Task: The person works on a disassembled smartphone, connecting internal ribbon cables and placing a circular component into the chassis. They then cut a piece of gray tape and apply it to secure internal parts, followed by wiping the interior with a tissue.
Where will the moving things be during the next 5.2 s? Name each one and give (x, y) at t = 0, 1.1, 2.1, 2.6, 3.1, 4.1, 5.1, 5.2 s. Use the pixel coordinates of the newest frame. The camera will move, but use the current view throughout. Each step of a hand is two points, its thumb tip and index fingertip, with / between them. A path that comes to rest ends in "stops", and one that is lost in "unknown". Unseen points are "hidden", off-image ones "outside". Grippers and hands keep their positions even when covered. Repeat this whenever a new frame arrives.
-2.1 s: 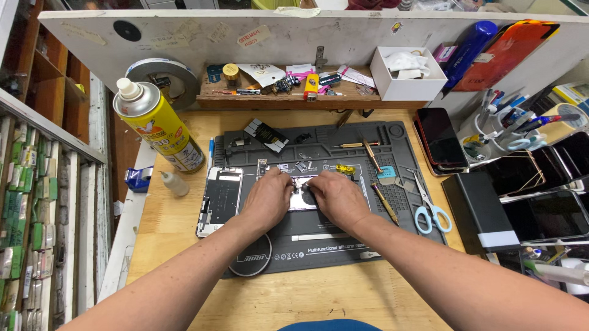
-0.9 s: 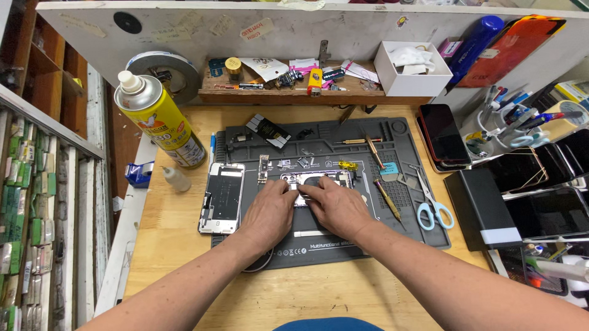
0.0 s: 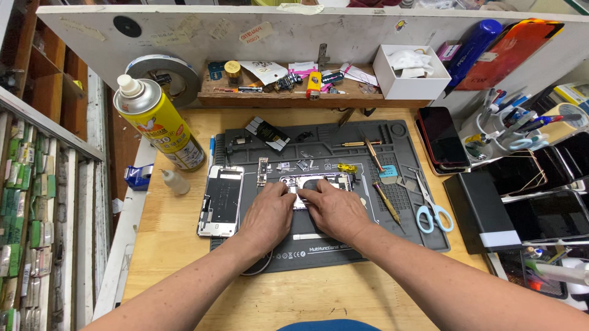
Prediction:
left hand: (292, 205)/(293, 199) (293, 205)/(297, 193) (294, 211)/(288, 204) (298, 215)/(297, 194) stops
right hand: (309, 205)/(300, 191) (315, 193)/(310, 185) (318, 202)/(302, 190) (345, 195)/(345, 185) (341, 198)/(348, 175) (345, 197)/(350, 173) stops

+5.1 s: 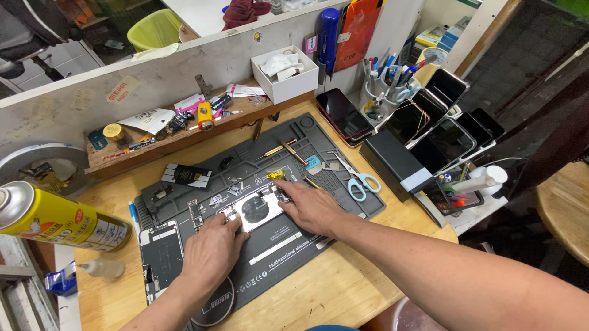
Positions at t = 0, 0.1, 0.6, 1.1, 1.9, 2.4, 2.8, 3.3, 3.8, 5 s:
left hand: (246, 235)/(238, 226) (246, 236)/(239, 227) (244, 235)/(236, 228) (276, 235)/(274, 245) (258, 234)/(266, 239) (246, 215)/(248, 215) (242, 204)/(247, 197) (242, 200)/(249, 200) (243, 203)/(250, 200) (262, 230)/(252, 202)
right hand: (280, 204)/(277, 181) (281, 204)/(277, 181) (289, 194)/(289, 173) (310, 188)/(317, 174) (273, 227)/(240, 189) (259, 236)/(243, 185) (259, 188)/(252, 193) (259, 194)/(255, 200) (255, 194)/(256, 198) (260, 198)/(259, 193)

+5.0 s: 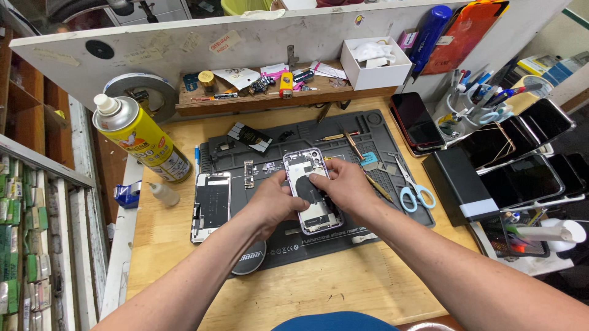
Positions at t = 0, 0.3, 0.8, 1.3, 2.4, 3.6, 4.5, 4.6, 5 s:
open smartphone chassis: (312, 190) (311, 191) (313, 193) (310, 195) (306, 200) (306, 193) (306, 189) (304, 186) (302, 184)
left hand: (307, 205)/(303, 177) (299, 182)/(306, 182) (306, 202)/(308, 184) (305, 196)/(307, 185) (299, 179)/(300, 184) (296, 192)/(299, 181) (300, 197)/(293, 181) stops
right hand: (313, 176)/(312, 171) (317, 174)/(314, 174) (316, 177)/(315, 174) (316, 176)/(314, 178) (307, 180)/(307, 186) (316, 187)/(310, 181) (317, 196)/(311, 176) stops

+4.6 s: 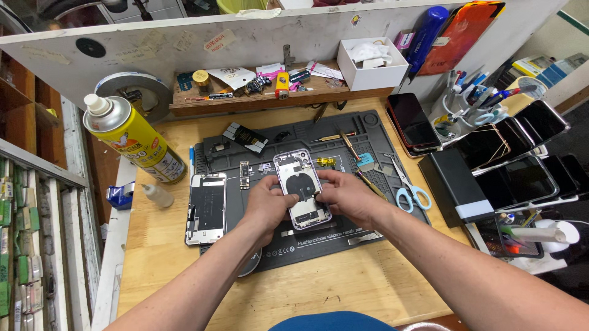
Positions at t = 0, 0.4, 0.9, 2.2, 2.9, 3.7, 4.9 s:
open smartphone chassis: (302, 188) (300, 186) (300, 188) (300, 206) (302, 208) (297, 188) (297, 189)
left hand: (297, 197)/(288, 181) (296, 195)/(287, 181) (290, 194)/(288, 183) (279, 196)/(286, 192) (281, 200)/(285, 196) (277, 186)/(281, 181) (282, 194)/(283, 189)
right hand: (315, 196)/(309, 176) (314, 199)/(306, 176) (314, 199)/(307, 182) (352, 181)/(357, 182) (321, 203)/(318, 200) (325, 192)/(318, 189) (306, 220)/(308, 166)

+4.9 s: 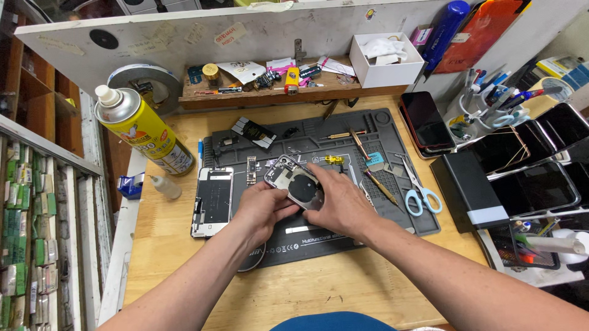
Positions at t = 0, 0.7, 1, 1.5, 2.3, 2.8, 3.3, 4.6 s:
open smartphone chassis: (300, 186) (299, 188) (294, 183) (307, 193) stops
perforated metal tweezers: (366, 195) (366, 195) (366, 195) (364, 181) (359, 158) (326, 166) (324, 168) (351, 184)
left hand: (285, 189)/(287, 184) (282, 188)/(287, 185) (285, 189)/(290, 185) (287, 189)/(286, 189) (296, 214)/(271, 171) (297, 213)/(272, 172) (298, 213)/(271, 173) (302, 221)/(302, 182)
right hand: (308, 217)/(312, 163) (306, 215)/(307, 173) (299, 195)/(292, 179) (336, 169)/(340, 158) (349, 155)/(355, 156) (315, 164)/(316, 166) (315, 163)/(317, 168) (353, 193)/(357, 187)

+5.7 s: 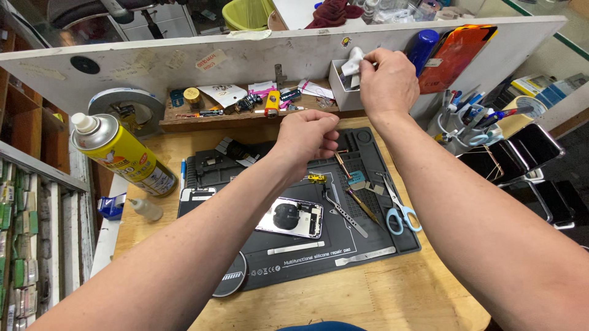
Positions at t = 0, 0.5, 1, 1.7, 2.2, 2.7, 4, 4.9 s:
white tissue: (353, 62) (362, 53) (390, 50) (272, 165) (145, 136) (135, 118) (103, 119) (170, 110)
yellow spray can: (124, 157) (124, 157) (124, 157) (124, 157) (130, 152) (133, 139) (135, 141) (138, 145)
left hand: (335, 118)/(338, 123) (344, 85)/(333, 68) (369, 71)/(376, 66) (268, 161)/(271, 155) (142, 159)/(80, 134) (154, 144)/(93, 108) (151, 141)/(100, 107) (152, 181)/(128, 162)
right hand: (364, 63)/(367, 63) (375, 48)/(374, 48) (410, 35)/(390, 41) (276, 161)/(271, 157) (136, 137)/(138, 127) (133, 107)/(135, 110) (104, 108)/(97, 98) (169, 102)/(170, 89)

